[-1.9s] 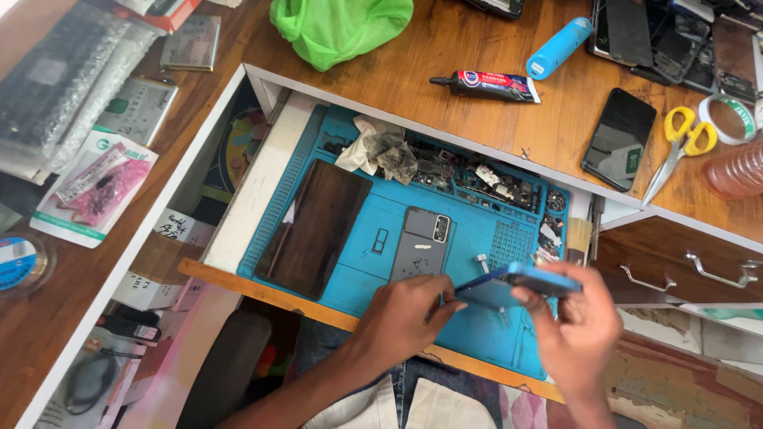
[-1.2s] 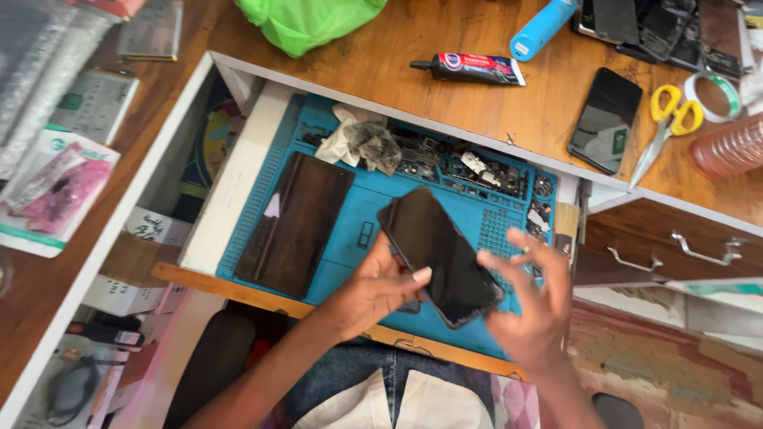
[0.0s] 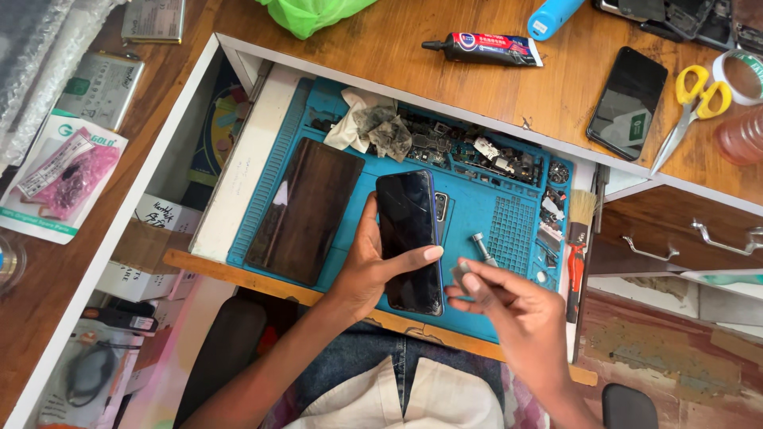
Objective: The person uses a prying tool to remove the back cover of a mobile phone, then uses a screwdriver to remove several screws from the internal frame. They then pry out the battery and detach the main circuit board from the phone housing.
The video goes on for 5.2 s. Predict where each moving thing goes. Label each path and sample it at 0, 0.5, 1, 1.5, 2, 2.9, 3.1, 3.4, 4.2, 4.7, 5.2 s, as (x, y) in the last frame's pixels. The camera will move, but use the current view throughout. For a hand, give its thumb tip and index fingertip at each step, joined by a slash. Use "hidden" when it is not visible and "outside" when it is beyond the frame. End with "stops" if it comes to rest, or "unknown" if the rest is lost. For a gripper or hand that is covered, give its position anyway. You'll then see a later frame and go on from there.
blue-framed phone with cracked black screen: (409, 242) (404, 236) (401, 236) (403, 234) (402, 232) (388, 250) (389, 254) (396, 253) (407, 262) stops
small thin metal prying blade: (460, 273) (450, 288) (449, 288) (452, 279) (454, 277) (442, 285) (438, 287) (456, 287) (455, 281) (449, 283) (448, 283)
left hand: (434, 255)/(409, 188) (430, 248)/(398, 180) (425, 247)/(373, 176) (425, 243)/(367, 185) (417, 235)/(381, 187) (430, 253)/(402, 234) (432, 256)/(402, 232) (435, 261)/(404, 232) (437, 259)/(417, 228) (427, 254)/(411, 230) (425, 248)/(416, 232)
right hand: (472, 284)/(466, 262) (458, 299)/(453, 283) (453, 297)/(456, 286) (453, 284)/(459, 281) (459, 287)/(459, 272) (445, 297)/(451, 296) (443, 297)/(445, 285) (451, 296)/(455, 296) (465, 293)/(472, 272) (457, 291)/(467, 278) (455, 291)/(464, 278)

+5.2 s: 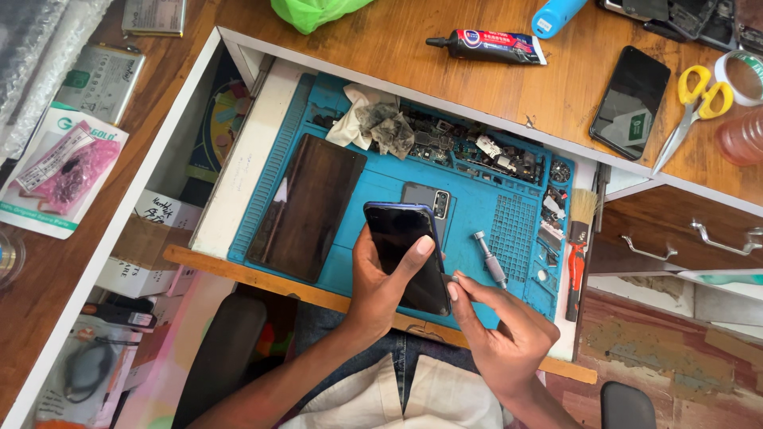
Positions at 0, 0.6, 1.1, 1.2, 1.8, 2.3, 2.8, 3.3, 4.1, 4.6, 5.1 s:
blue-framed phone with cracked black screen: (409, 256) (410, 253) (410, 259) (408, 263) (431, 277) (425, 274) (422, 275) (417, 280) (418, 277) (424, 290) (421, 292)
small thin metal prying blade: (449, 280) (451, 276) (451, 275) (445, 280) (468, 307) (485, 259) (464, 264) (458, 282) (486, 312) (471, 287) (466, 294)
left hand: (428, 246)/(418, 229) (436, 251)/(423, 227) (427, 250)/(416, 224) (430, 250)/(419, 225) (465, 299)/(445, 253) (463, 291)/(441, 239) (462, 293)/(437, 241) (455, 307)/(422, 257) (461, 301)/(421, 258) (459, 312)/(418, 276) (460, 317)/(432, 266)
right hand: (456, 289)/(466, 276) (452, 282)/(462, 283) (456, 286)/(457, 274) (455, 293)/(456, 279) (469, 312)/(483, 314) (497, 272)/(497, 252) (476, 273)/(482, 256) (459, 289)/(472, 287) (496, 310)/(510, 304) (480, 291)/(495, 271) (478, 302)/(488, 287)

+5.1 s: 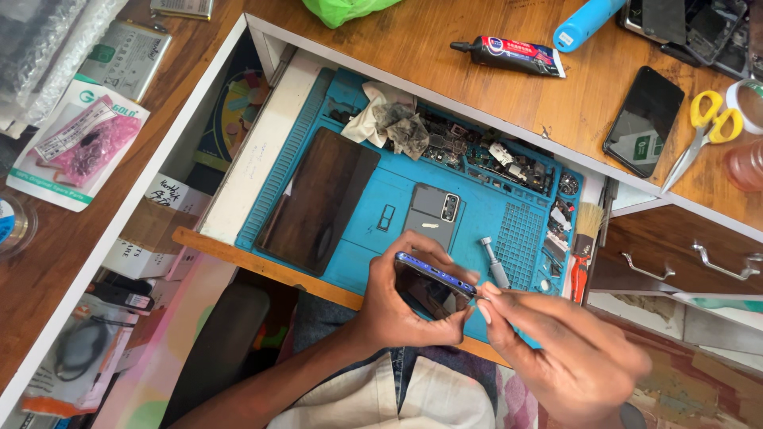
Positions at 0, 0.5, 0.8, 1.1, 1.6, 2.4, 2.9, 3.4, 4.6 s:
blue-framed phone with cracked black screen: (432, 290) (444, 294) (456, 298) (463, 320) (470, 307) (467, 290) (466, 282) (464, 296) (467, 293)
small thin metal prying blade: (479, 294) (493, 297) (507, 297) (504, 315) (506, 310) (509, 302) (509, 289) (492, 294) (509, 291)
left hand: (468, 317)/(444, 265) (465, 303)/(424, 291) (458, 296)/(427, 293) (468, 324)/(438, 305) (479, 321)/(443, 291) (467, 309)/(454, 278) (466, 307)/(459, 263) (460, 317)/(453, 273) (467, 324)/(467, 267)
right hand: (491, 302)/(502, 288) (498, 343)/(492, 307) (502, 334)/(506, 313) (527, 315)/(526, 309) (577, 325)/(583, 320) (516, 317)/(525, 299) (507, 297)/(519, 290) (500, 295)/(499, 282) (520, 301)/(531, 285)

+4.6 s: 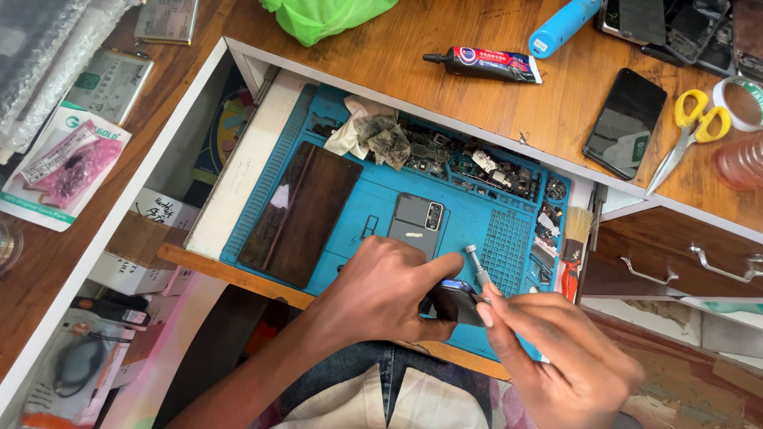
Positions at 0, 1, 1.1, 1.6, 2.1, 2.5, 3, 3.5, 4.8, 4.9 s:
blue-framed phone with cracked black screen: (446, 300) (447, 299) (447, 300) (446, 310) (441, 285) (486, 229) (404, 239) (402, 237) (392, 246) (392, 249)
small thin metal prying blade: (480, 297) (481, 293) (480, 296) (479, 304) (535, 309) (589, 318) (486, 287) (480, 293) (473, 293) (464, 288)
left hand: (448, 331)/(444, 274) (452, 329)/(449, 269) (450, 325)/(443, 274) (438, 337)/(442, 281) (424, 318)/(498, 211) (436, 280)/(343, 198) (426, 228)/(375, 202) (434, 231)/(360, 193) (459, 260)/(353, 208) (450, 258)/(348, 216)
right hand: (493, 307)/(501, 290) (481, 303)/(493, 299) (479, 302)/(491, 298) (493, 316)/(495, 300) (465, 315)/(520, 307) (522, 296)/(580, 314) (487, 281)/(473, 282) (490, 306)/(496, 279) (464, 307)/(469, 296) (468, 304)/(471, 288)

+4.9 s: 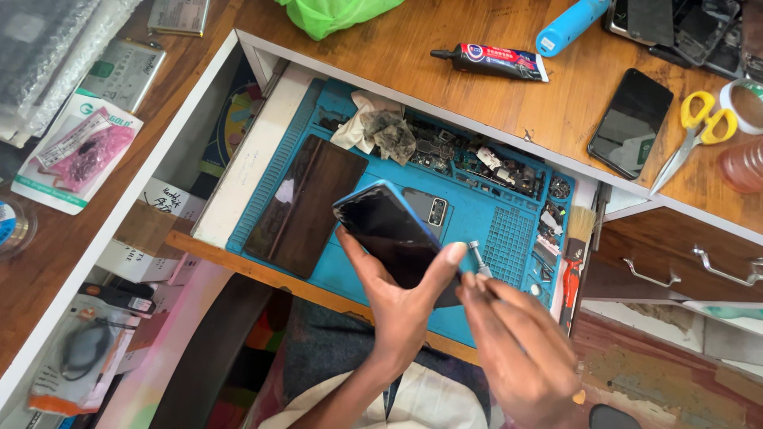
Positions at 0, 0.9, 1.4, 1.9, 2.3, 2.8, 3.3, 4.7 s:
blue-framed phone with cracked black screen: (396, 241) (406, 253) (438, 274) (432, 271) (421, 273) (426, 278) (434, 286) (437, 294)
small thin metal prying blade: (465, 279) (488, 288) (481, 274) (480, 277) (468, 278) (470, 278) (486, 282) (482, 278)
left hand: (452, 250)/(353, 207) (416, 238)/(360, 195) (453, 259)/(426, 221) (466, 273)/(424, 245) (447, 262)/(412, 241) (448, 261)/(419, 236) (450, 262)/(428, 228) (459, 279)/(431, 230)
right hand: (469, 295)/(472, 278) (488, 295)/(491, 273) (490, 289)/(500, 268) (480, 283)/(491, 279) (476, 293)/(485, 278) (477, 293)/(482, 276) (501, 294)/(510, 271) (492, 292)/(488, 269)

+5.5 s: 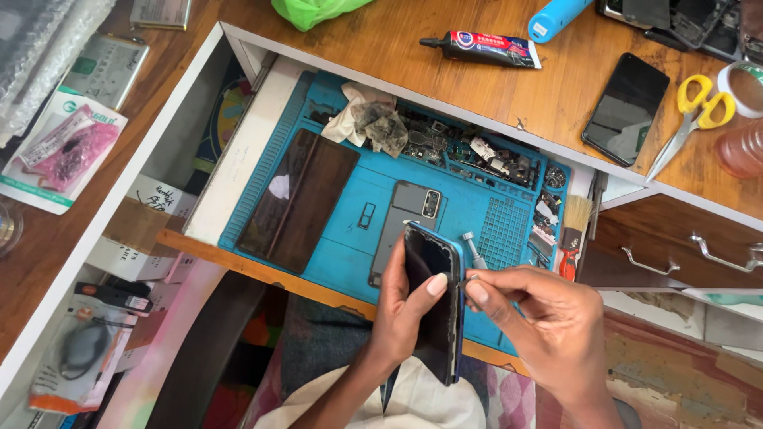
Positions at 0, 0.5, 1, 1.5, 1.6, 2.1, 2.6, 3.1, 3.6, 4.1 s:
blue-framed phone with cracked black screen: (435, 300) (438, 303) (448, 309) (449, 294) (453, 294) (453, 302) (456, 287) (430, 266) (430, 263) (434, 255)
small thin metal prying blade: (469, 279) (469, 281) (488, 279) (512, 295) (519, 297) (513, 314) (509, 298) (498, 279) (478, 275) (476, 255)
left hand: (441, 276)/(428, 224) (443, 277)/(437, 228) (459, 297)/(442, 236) (487, 322)/(436, 259) (488, 323)/(438, 254) (478, 333)/(427, 282) (463, 318)/(419, 273) (444, 300)/(405, 245) (440, 296)/(406, 244) (430, 277)/(403, 237)
right hand: (478, 296)/(474, 275) (481, 296)/(477, 275) (498, 291)/(503, 267) (518, 303)/(536, 286) (527, 303)/(542, 285) (523, 313)/(533, 301) (523, 307)/(528, 291) (513, 287)/(514, 271) (494, 284)/(500, 262) (480, 269)/(483, 257)

